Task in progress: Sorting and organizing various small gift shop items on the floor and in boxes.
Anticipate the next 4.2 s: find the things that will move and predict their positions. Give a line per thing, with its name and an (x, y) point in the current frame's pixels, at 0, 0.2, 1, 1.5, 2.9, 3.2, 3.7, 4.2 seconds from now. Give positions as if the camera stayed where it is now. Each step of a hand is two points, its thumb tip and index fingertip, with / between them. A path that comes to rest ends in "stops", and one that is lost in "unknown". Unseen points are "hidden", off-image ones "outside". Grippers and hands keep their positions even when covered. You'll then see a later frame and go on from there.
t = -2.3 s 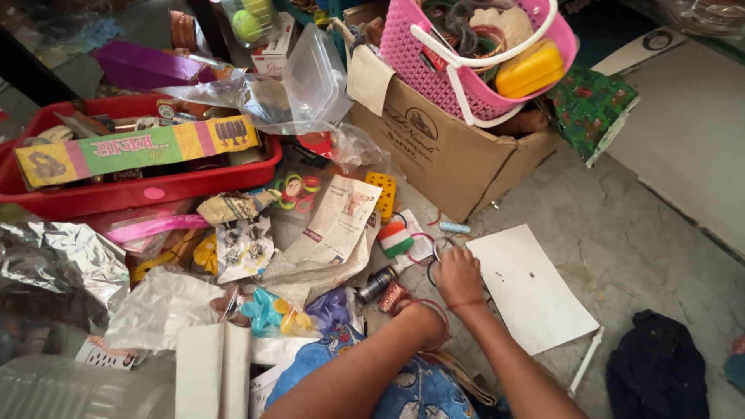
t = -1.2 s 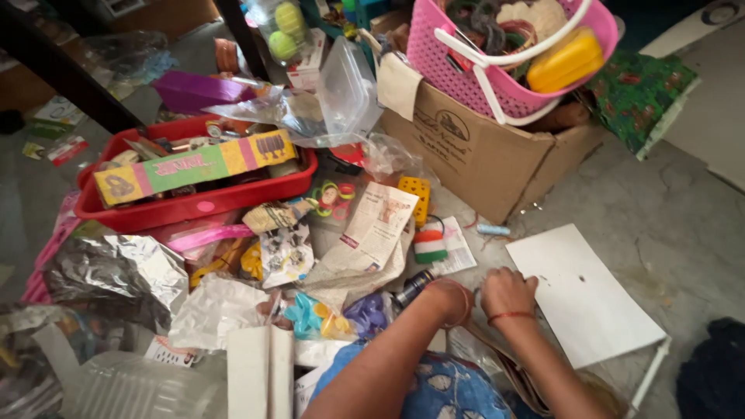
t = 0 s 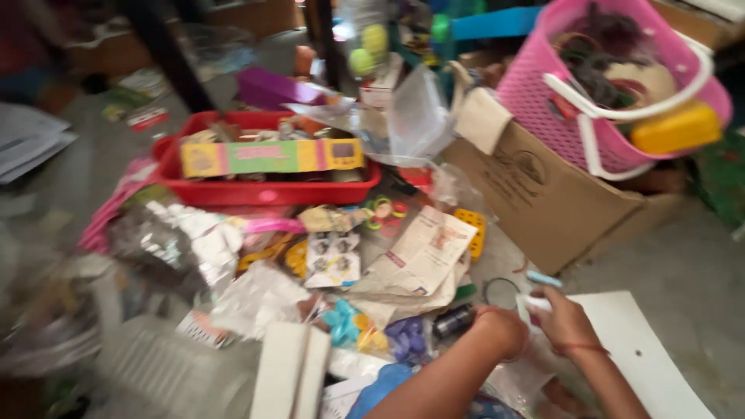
white card of star hair clips: (333, 258) (333, 258) (378, 258) (397, 240) (436, 249) (463, 245) (514, 288) (521, 264)
clear ribbed plastic jar: (175, 367) (175, 367) (175, 367) (200, 350) hidden outside stops
long white box with doll pictures: (291, 372) (291, 372) (291, 372) (291, 372) (291, 372) (305, 401) (213, 398) outside
small white card with pink print: (532, 308) (524, 313) (534, 326) stops
left hand: (510, 343)/(508, 339) (504, 302)/(497, 293) (366, 265)/(365, 260) (242, 323)/(217, 292) unknown
right hand: (532, 307)/(533, 293) (532, 320)/(528, 301) (415, 260)/(429, 258) (420, 246)/(423, 243) (452, 256)/(454, 243) (488, 255)/(493, 242) (532, 303)/(531, 296) (546, 270)/(546, 263)

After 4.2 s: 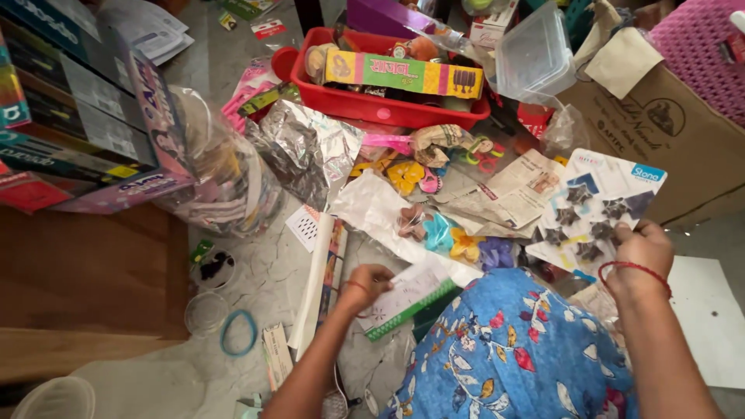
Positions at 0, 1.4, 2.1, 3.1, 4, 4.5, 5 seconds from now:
white card of star hair clips: (596, 213) (604, 219) (526, 206) outside outside outside outside
long packet of colourful flower clips: (417, 227) (417, 227) (383, 160) (744, 45) outside outside outside
white card with green edge: (407, 297) (232, 387) hidden hidden hidden hidden hidden
folded newspaper sheet: (512, 196) (512, 196) (512, 196) (512, 196) (513, 213) (512, 216) (482, 211)
left hand: (392, 287)/(393, 279) (418, 269)/(400, 274) (354, 172)/(357, 168) (663, 81)/(664, 48) (493, 271)/(501, 213) (478, 255)/(490, 237) (443, 231)/(439, 216)
right hand: (616, 223)/(617, 218) (636, 228)/(638, 225) (556, 202)/(555, 196) outside outside outside outside

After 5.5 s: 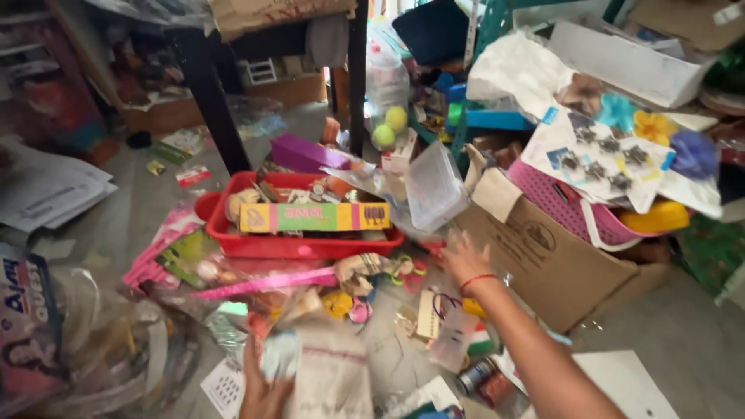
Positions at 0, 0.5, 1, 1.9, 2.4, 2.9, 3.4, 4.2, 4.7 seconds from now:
white card of star hair clips: (597, 158) (597, 158) (597, 158) (597, 158) (597, 158) (597, 158) (597, 158) (469, 324) (477, 327)
folded newspaper sheet: (320, 367) (250, 314) (127, 372) (150, 325) (144, 317) hidden hidden (210, 284) (223, 274)
clear bag with red, black and brown insert: (384, 192) (317, 270) (219, 320) (222, 324) (215, 319) hidden hidden (283, 297) (298, 281)
white card of red clips: hidden hidden hidden hidden (451, 348) (445, 315) (633, 97) (572, 215) (572, 215)
crinkled clear plastic wrapper: hidden hidden (409, 398) (406, 333) (417, 367) (427, 344) stops
left hand: (289, 370)/(266, 334) (294, 343)/(291, 313) (165, 400)/(163, 380) (162, 403)/(161, 386) (157, 400)/(157, 383) unknown
right hand: (439, 260)/(434, 244) (306, 415)/outside (442, 357)/(433, 344) (453, 315)/(459, 311) (478, 365)/(475, 362) (478, 308)/(481, 298) (657, 151)/(664, 146) (499, 330)/(520, 321) (484, 366)/(487, 346)

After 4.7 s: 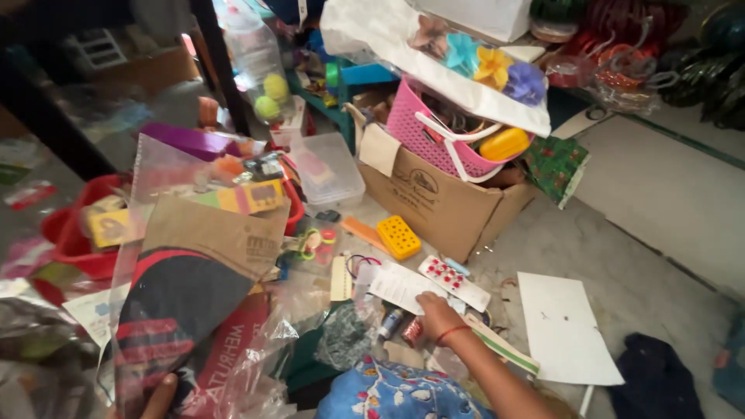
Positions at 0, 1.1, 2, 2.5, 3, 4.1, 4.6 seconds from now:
white card of star hair clips: (405, 287) (424, 304) (519, 5) (507, 73) stops
folded newspaper sheet: (95, 317) hidden hidden (116, 280) (91, 299) hidden hidden
clear bag with red, black and brown insert: (198, 297) hidden hidden (218, 268) (187, 285) (197, 325) (25, 316)
white paper sheet: (567, 328) (567, 328) (567, 328) (567, 328) (553, 331) (150, 416) outside
white card of red clips: (453, 282) (393, 286) hidden hidden hidden hidden hidden
right hand: (419, 321)/(419, 301) (421, 324)/(416, 299) (522, 49)/(536, 46) (537, 267)/(555, 261) (530, 349)/(530, 350) outside (386, 341)/(362, 325)

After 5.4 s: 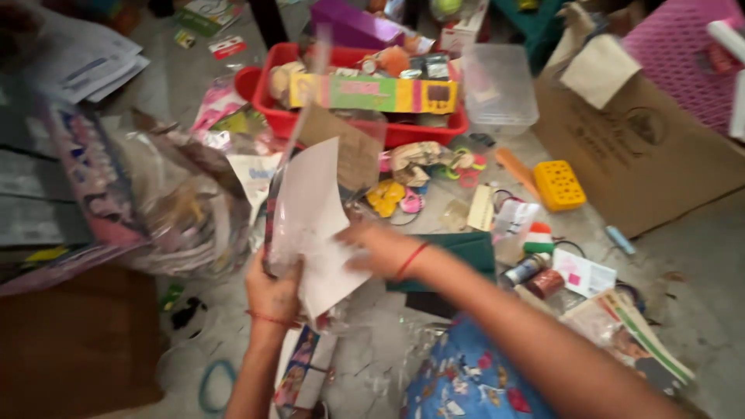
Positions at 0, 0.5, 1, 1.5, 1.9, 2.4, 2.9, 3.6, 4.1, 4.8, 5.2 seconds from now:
folded newspaper sheet: (256, 180) (145, 190) (177, 198) (167, 201) (165, 202) (214, 206) (220, 179) hidden hidden (375, 348) (363, 353)
clear bag with red, black and brown insert: (332, 157) (229, 171) (256, 176) (248, 177) (249, 167) (287, 181) (280, 184) (251, 161) (325, 239) (307, 269) (359, 284)
white paper sheet: (312, 227) (213, 252) (227, 249) (222, 251) (220, 254) (229, 307) (192, 254) (169, 257) (224, 284) (151, 320) (257, 314)
black face mask: (428, 305) (428, 305) (403, 300) (409, 306) (420, 302) (475, 210) (270, 261) (222, 249) (297, 271) hidden hidden
crinkled clear plastic wrapper: (291, 250) (170, 287) (201, 286) (194, 290) (193, 296) hidden hidden hidden hidden hidden hidden
left hand: (299, 258)/(283, 241) (192, 291)/(167, 270) (213, 291)/(195, 269) (209, 296)/(192, 276) (213, 299)/(192, 279) (250, 302)/(237, 264) (295, 287)/(259, 227) (227, 262)/(211, 243) (296, 289)/(297, 272) (215, 279)/(246, 258) (322, 275)/(318, 262)
right hand: (353, 258)/(344, 242) (463, 316)/(438, 302) (434, 342)/(421, 332) (421, 306)/(424, 298) (440, 319)/(432, 299) (486, 190)/(480, 171) (296, 264)/(288, 225) (329, 322)/(333, 296) (352, 271)/(329, 268) (356, 260)/(347, 251) (361, 285)/(356, 287)

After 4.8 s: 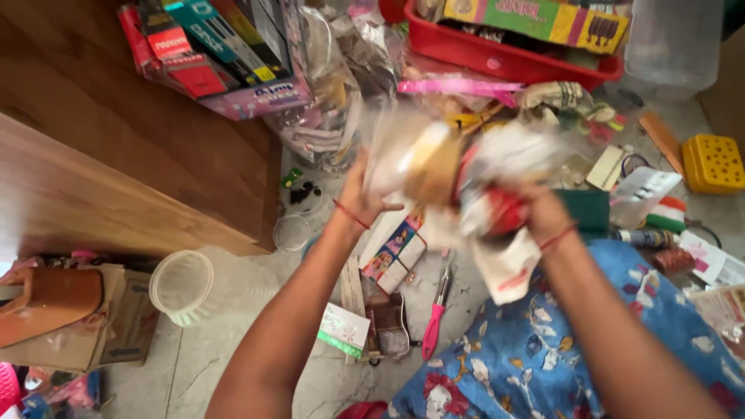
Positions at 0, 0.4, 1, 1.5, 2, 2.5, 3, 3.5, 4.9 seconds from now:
folded newspaper sheet: (508, 265) (484, 270) (475, 276) (485, 282) (483, 285) (489, 248) (491, 231) (494, 236) hidden
clear bag with red, black and brown insert: (460, 175) (499, 206) (492, 194) (499, 191) (506, 188) (544, 171) (542, 171) (556, 175) (456, 174)
white paper sheet: (390, 151) (505, 174) (475, 181) (476, 179) (478, 180) (528, 150) (545, 145) (553, 149) hidden
clear pack of pencils: (352, 285) (352, 285) (334, 307) (311, 297) (328, 300) (311, 271) (295, 243) stops
black face mask: hidden hidden (439, 221) (441, 224) (441, 224) (467, 177) (478, 162) (480, 163) hidden
silver foil bag: (367, 58) (367, 58) (367, 58) (367, 58) (367, 58) (367, 58) (367, 58) (360, 27) (477, 125)
left hand: (381, 156)/(400, 150) (469, 185)/(460, 175) (344, 283)/(332, 266) (292, 260)/(317, 248) (308, 244)/(350, 243) (377, 176)/(373, 162) (402, 159)/(403, 148) (385, 84)/(380, 81) (446, 213)/(449, 223)
right hand: (514, 179)/(502, 169) (500, 208)/(491, 210) (468, 219)/(478, 200) (478, 218)/(491, 197) (477, 222)/(491, 202) (509, 184)/(524, 176) (524, 174)/(528, 177) (527, 179)/(538, 171) (439, 211)/(465, 160)

